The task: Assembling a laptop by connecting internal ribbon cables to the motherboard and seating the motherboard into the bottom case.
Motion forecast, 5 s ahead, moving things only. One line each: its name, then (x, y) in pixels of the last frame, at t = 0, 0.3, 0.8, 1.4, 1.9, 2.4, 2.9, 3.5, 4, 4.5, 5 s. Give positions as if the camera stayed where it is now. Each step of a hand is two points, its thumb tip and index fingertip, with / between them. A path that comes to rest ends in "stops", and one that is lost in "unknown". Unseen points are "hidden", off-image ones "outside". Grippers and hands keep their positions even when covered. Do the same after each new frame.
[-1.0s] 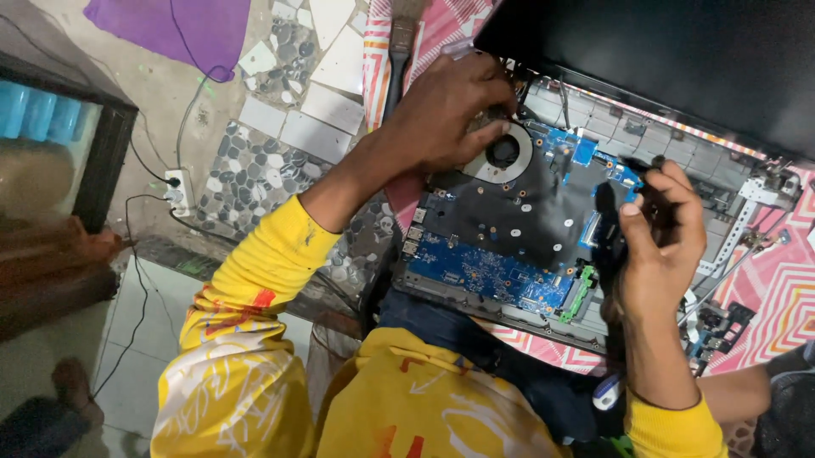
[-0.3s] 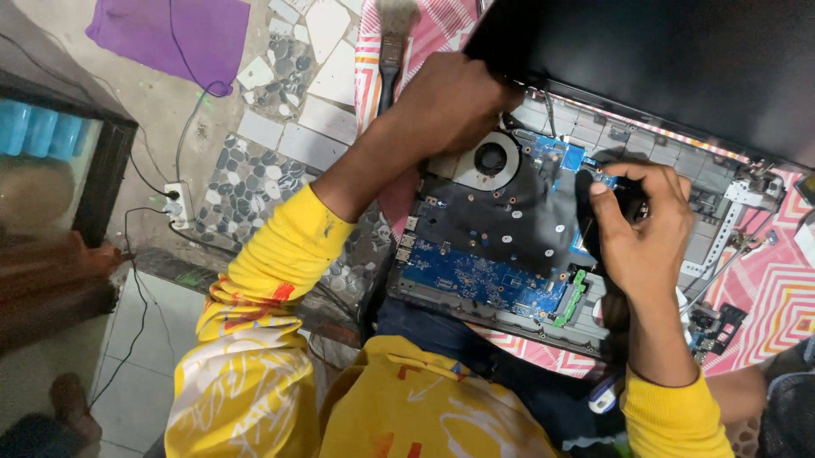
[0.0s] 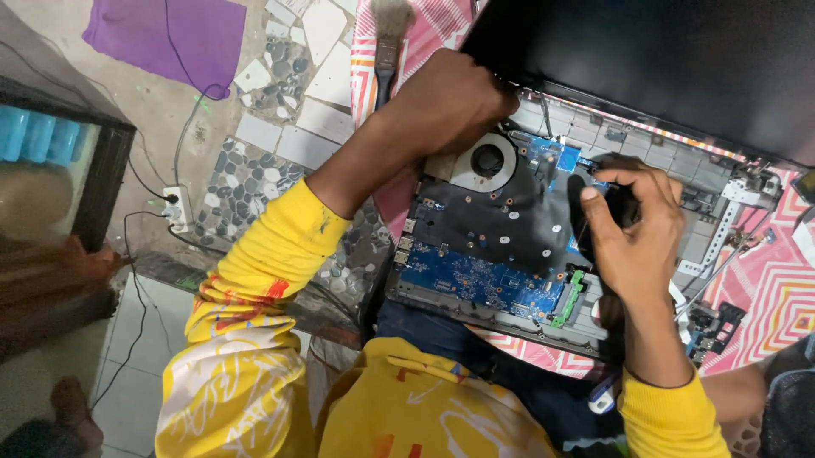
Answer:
blue laptop motherboard with fan: (502, 230) (503, 230) (505, 229) (515, 230) (517, 220) (531, 228) (525, 216) stops
black display cable with gold connector: (546, 117) (546, 117) (559, 111) (537, 115) (537, 115) (532, 128) (545, 126) (542, 125) (544, 131) (564, 132) (563, 124)
left hand: (493, 109)/(484, 113) (498, 115)/(487, 111) (533, 117)/(558, 78) (509, 207)/(515, 174) (524, 302)/(562, 241) (514, 265)/(531, 192) (511, 255)/(526, 184) stops
right hand: (588, 196)/(601, 178) (590, 197)/(604, 181) (588, 197)/(603, 180) (546, 145)/(564, 127) (593, 147)/(593, 131) (545, 145)/(547, 132) (597, 153)/(603, 157) (520, 141)/(542, 114) (553, 143)/(568, 154) (596, 131)/(580, 131) (597, 127)/(610, 127)

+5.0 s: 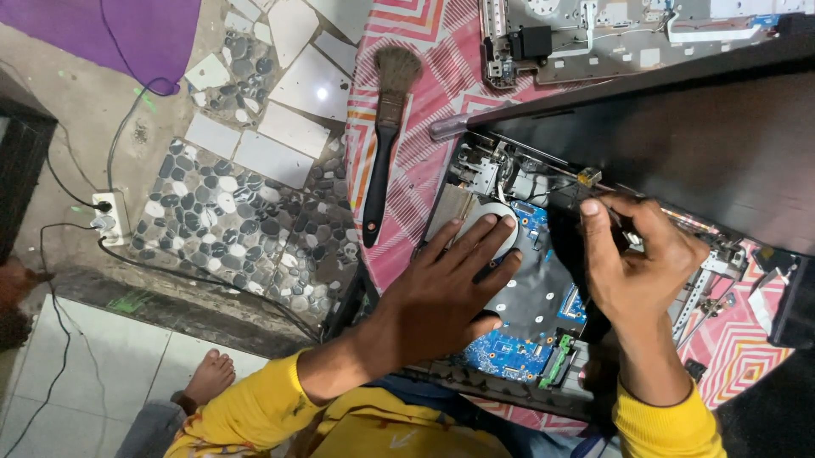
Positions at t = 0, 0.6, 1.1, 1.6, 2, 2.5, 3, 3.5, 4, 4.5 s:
blue laptop motherboard with fan: (508, 288) (510, 287) (520, 282) (519, 284) (518, 284) (519, 287) (524, 288) (525, 296) (516, 305) (513, 311)
left hand: (494, 324)/(513, 255) (496, 323)/(516, 254) (498, 322)/(517, 253) (497, 321)/(522, 252) (499, 320)/(519, 256) (495, 323)/(516, 261) (503, 318)/(520, 259) (504, 329)/(527, 267) (508, 221)/(496, 213) (490, 208)/(514, 185)
right hand: (591, 200)/(602, 201) (568, 217)/(578, 198) (629, 262)/(640, 252) (608, 259)/(625, 248) (615, 263)/(634, 256) (630, 286)/(635, 263) (613, 269)/(627, 252) (634, 252)/(639, 265) (620, 269)/(625, 262) (621, 274)/(627, 267)

